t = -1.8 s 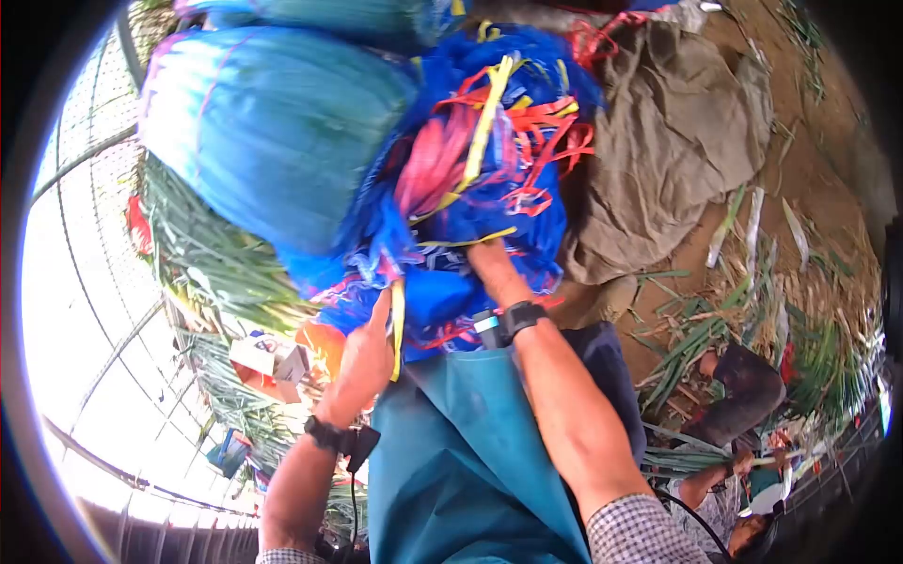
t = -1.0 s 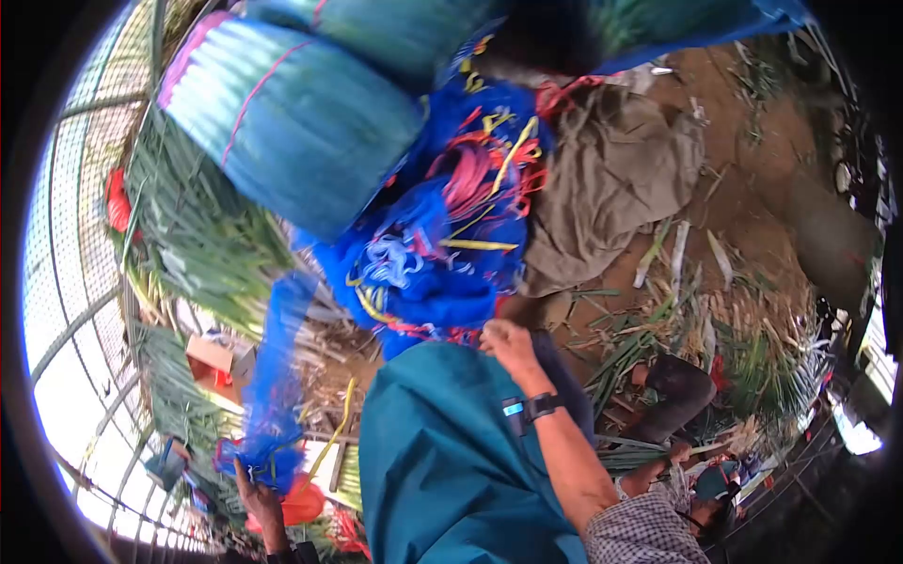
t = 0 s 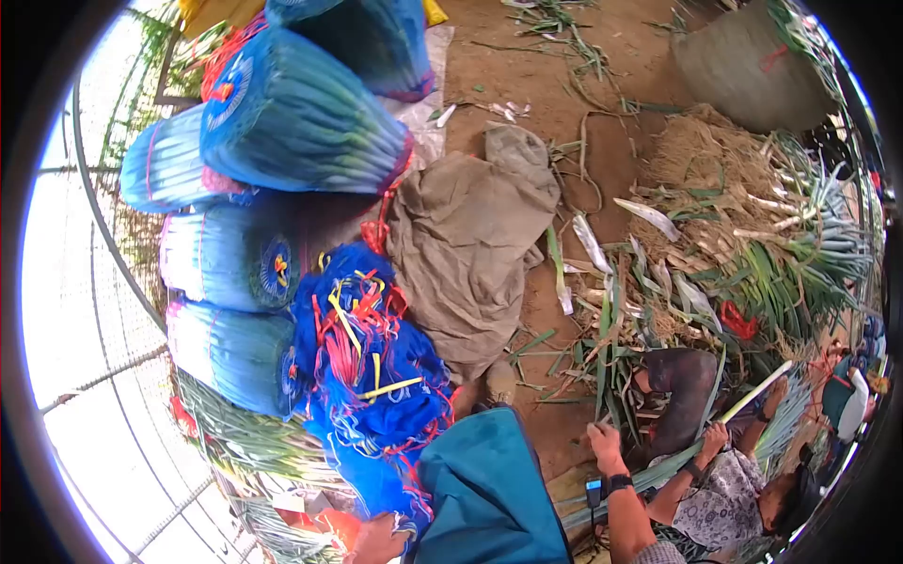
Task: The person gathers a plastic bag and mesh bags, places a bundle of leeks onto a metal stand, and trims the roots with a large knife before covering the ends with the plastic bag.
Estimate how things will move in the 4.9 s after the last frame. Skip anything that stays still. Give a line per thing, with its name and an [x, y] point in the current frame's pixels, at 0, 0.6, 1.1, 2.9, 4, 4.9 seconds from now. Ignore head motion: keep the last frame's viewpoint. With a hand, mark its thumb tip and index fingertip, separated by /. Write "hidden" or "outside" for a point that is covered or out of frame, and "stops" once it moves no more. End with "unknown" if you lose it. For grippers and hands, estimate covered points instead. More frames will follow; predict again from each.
orange-red plastic bag: [336, 530] [291, 506] [290, 513] [289, 394] [290, 380] [344, 339]
blue mesh bag with drawstrings: [378, 477] [332, 448] [301, 454] [328, 377] [370, 378] [297, 393]
brown woven sack sheet: [468, 247] [468, 247] [468, 247] [468, 247] [541, 268] [512, 325]
left hand: [397, 530]/[405, 519] [348, 498]/[357, 492] [330, 507]/[328, 502] [342, 399]/[341, 385] [357, 371]/[355, 355] [425, 391]/[431, 355]
right hand: [589, 425]/[586, 427] [540, 409]/[540, 407] [381, 402]/[392, 383] [349, 368]/[351, 372] [591, 320]/[598, 315] [585, 467]/[586, 437]

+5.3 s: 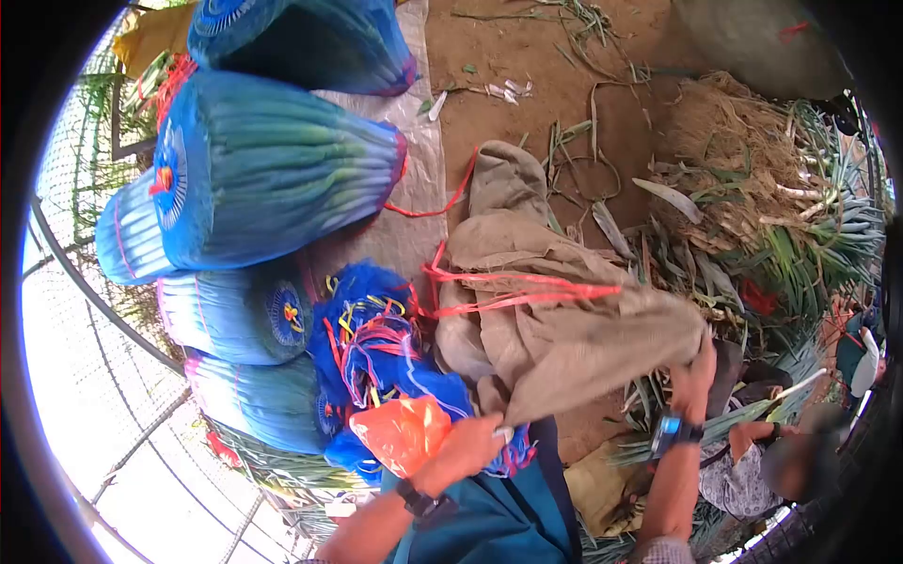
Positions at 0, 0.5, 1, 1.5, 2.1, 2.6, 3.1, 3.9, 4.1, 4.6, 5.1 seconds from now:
orange-red plastic bag: [401, 430] hidden [362, 171] [361, 321] [342, 419] [307, 425] [269, 453] [270, 466] [278, 478] [309, 461] [266, 423]
blue mesh bag with drawstrings: [444, 402] outside [458, 74] [407, 244] [386, 347] [365, 361] [314, 404] [328, 389] [320, 401] [337, 393] [297, 337]
brown woven sack sheet: [557, 317] [692, 19] [601, 117] [517, 193] [489, 199] [481, 229] [501, 179] stops

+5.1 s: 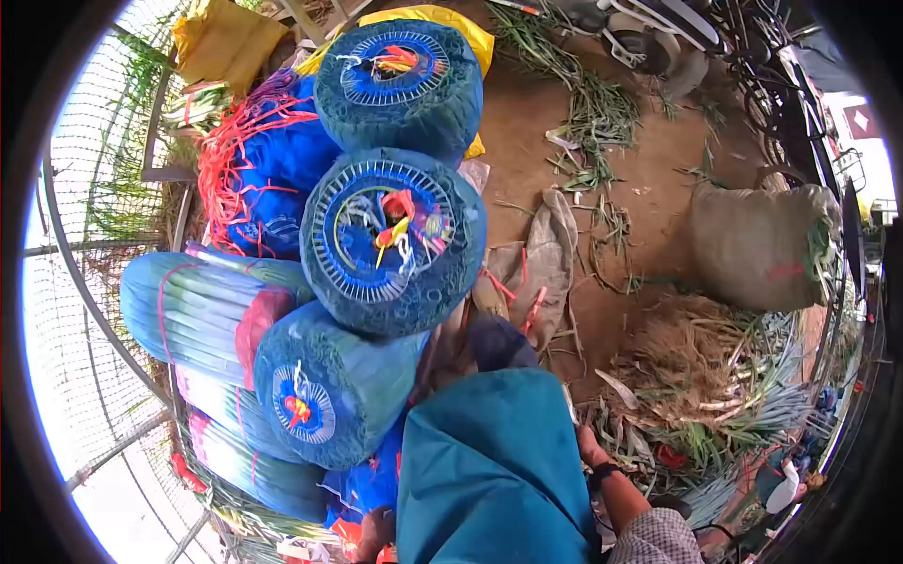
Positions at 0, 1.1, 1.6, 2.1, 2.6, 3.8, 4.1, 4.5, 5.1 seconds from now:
orange-red plastic bag: [347, 536] [426, 548] [581, 527] [609, 471] [618, 450] [624, 365] [638, 373] [690, 356] [739, 297]
blue mesh bag with drawstrings: [367, 486] [430, 473] [533, 424] [584, 402] [581, 383] [583, 294] [589, 308] [634, 303] [690, 268]
left hand: [398, 512]/[395, 510] [485, 503]/[476, 497] [620, 459]/[606, 466] [627, 410]/[616, 420] [626, 395]/[615, 403] [600, 303]/[606, 313] [601, 314]/[616, 320] [656, 306]/[665, 309] [707, 262]/[714, 261]
right hand: [565, 428]/[564, 429] [658, 339]/[654, 339] [694, 233]/[691, 238] [669, 186]/[669, 193] [645, 162]/[649, 168] [562, 77]/[567, 81] [563, 89]/[568, 92] [542, 98]/[545, 101] [532, 139]/[532, 138]

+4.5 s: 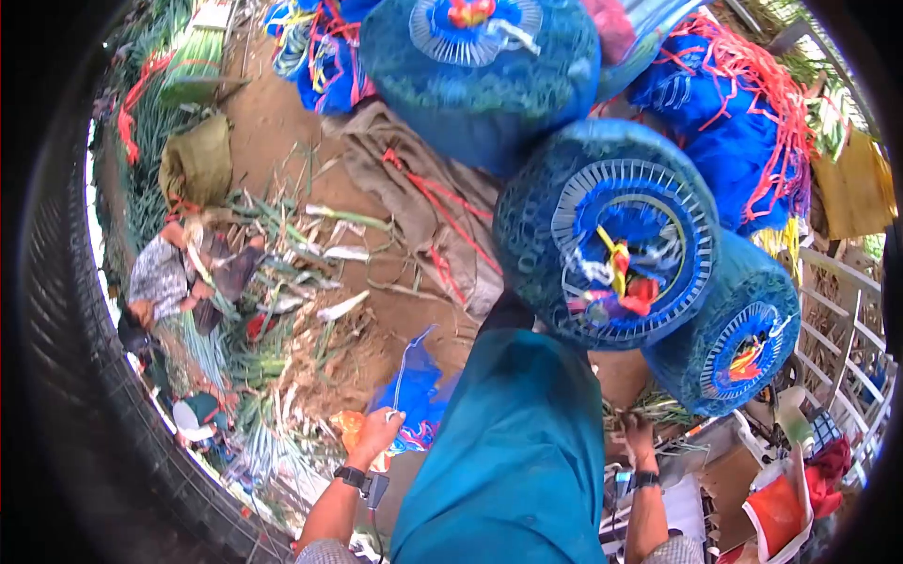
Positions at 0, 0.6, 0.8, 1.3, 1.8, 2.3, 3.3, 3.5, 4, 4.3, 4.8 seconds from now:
orange-red plastic bag: [348, 429] [377, 473] [387, 480] [422, 493] [376, 473] [322, 459] [213, 324] [218, 304] [212, 304] [184, 311] [164, 301]
blue mesh bag with drawstrings: [416, 395] [420, 440] [424, 444] [443, 459] [411, 439] [361, 425] [252, 310] [254, 282] [251, 273] [224, 281] [197, 272]
brown woven sack sheet: [430, 204] [430, 204] [430, 204] [460, 246] [460, 205] stops
left hand: [404, 417]/[398, 418] [417, 460]/[415, 465] [421, 468]/[421, 472] [453, 480]/[455, 481] [411, 458]/[410, 458] [361, 438]/[366, 443] [244, 318]/[246, 324] [244, 303]/[246, 309] [239, 300]/[240, 307] [212, 303]/[214, 310] [189, 286]/[193, 292]
right hand: [625, 416]/[622, 414] [602, 372]/[602, 371] [559, 308]/[565, 304] [574, 276]/[575, 284] [565, 343]/[571, 342] [471, 279]/[482, 279] [376, 53]/[381, 53] [377, 49]/[381, 50] [395, 42]/[399, 49] [394, 38]/[398, 43] [436, 39]/[439, 51]

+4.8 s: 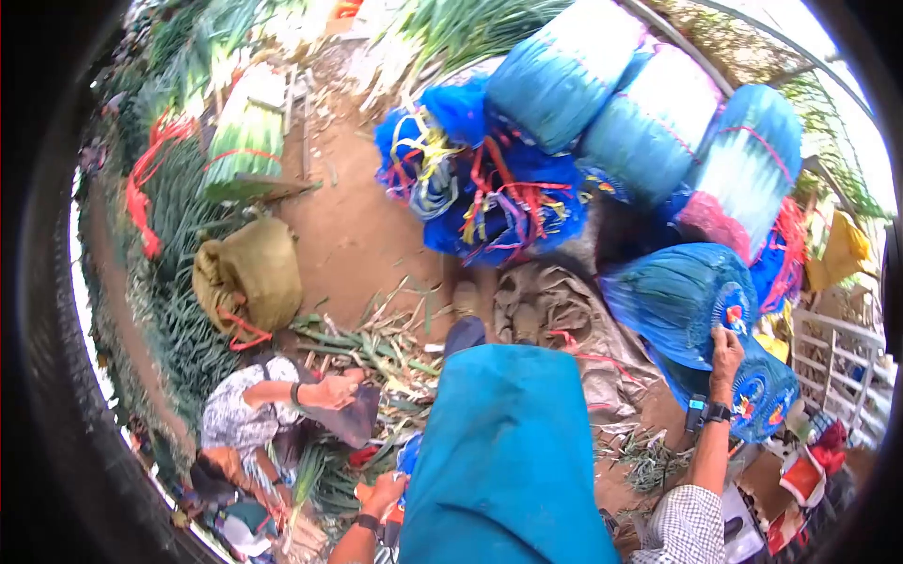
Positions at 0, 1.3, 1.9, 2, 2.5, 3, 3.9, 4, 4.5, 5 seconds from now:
orange-red plastic bag: [367, 495] [355, 271] [332, 214] [318, 206] [358, 219] [344, 233] [326, 234] [309, 238] [280, 235] [234, 215]
blue mesh bag with drawstrings: [409, 458] [454, 254] [464, 258] [448, 251] [455, 276] [436, 273] [421, 247] [406, 242] [363, 207] [321, 222]
left hand: [408, 475]/[409, 479] [442, 316]/[439, 301] [388, 252]/[395, 257] [373, 230]/[380, 236] [393, 277]/[403, 270] [360, 288]/[380, 275] [340, 276]/[357, 273] [334, 276]/[351, 272] [304, 247]/[314, 251] [250, 217]/[257, 224]
right hand: [719, 329]/[715, 332] [591, 421]/[596, 414] [346, 327]/[392, 270] [350, 302]/[374, 271] [412, 317]/[421, 306] [420, 352]/[420, 336] [371, 295]/[374, 282] [360, 292]/[365, 283] [315, 244]/[324, 230] [327, 228]/[333, 222]

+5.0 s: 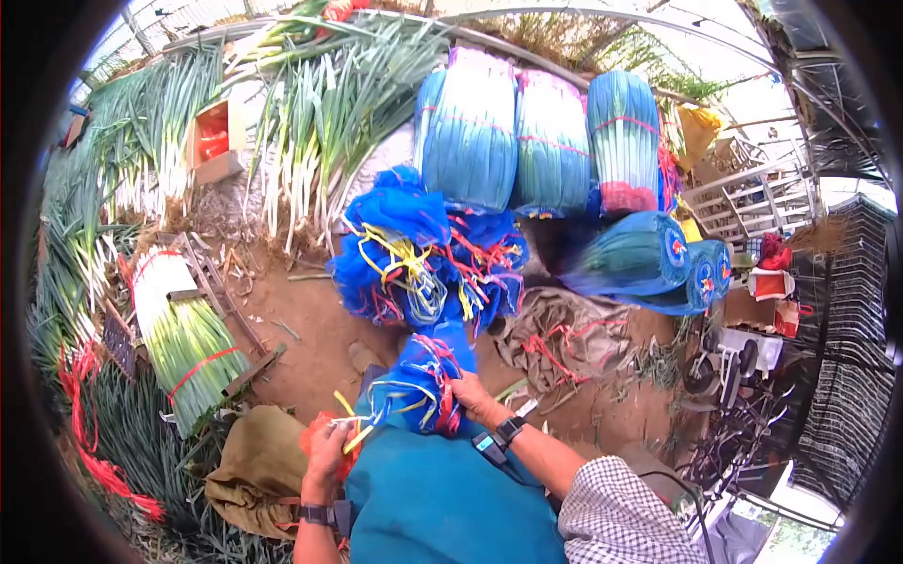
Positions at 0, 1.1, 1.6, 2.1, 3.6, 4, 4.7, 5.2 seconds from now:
orange-red plastic bag: [322, 437] [302, 469] [226, 445] [229, 450] [164, 326] [171, 278] [148, 278] [149, 247]
blue mesh bag with drawstrings: [420, 381] [446, 319] [357, 281] [368, 299] [287, 252] stops
left hand: [345, 426]/[354, 427] [283, 458]/[293, 459] [208, 433]/[216, 431] [227, 435]/[233, 436] [182, 309]/[187, 307] [160, 260]/[152, 245] [146, 343]/[147, 341] [127, 344]/[129, 345]
right hand: [439, 381]/[433, 374] [445, 330]/[436, 314] [336, 294]/[321, 269] [337, 290]/[344, 286] [260, 243]/[272, 242] [205, 258]/[208, 261] [152, 235]/[158, 236] [148, 208]/[150, 210]

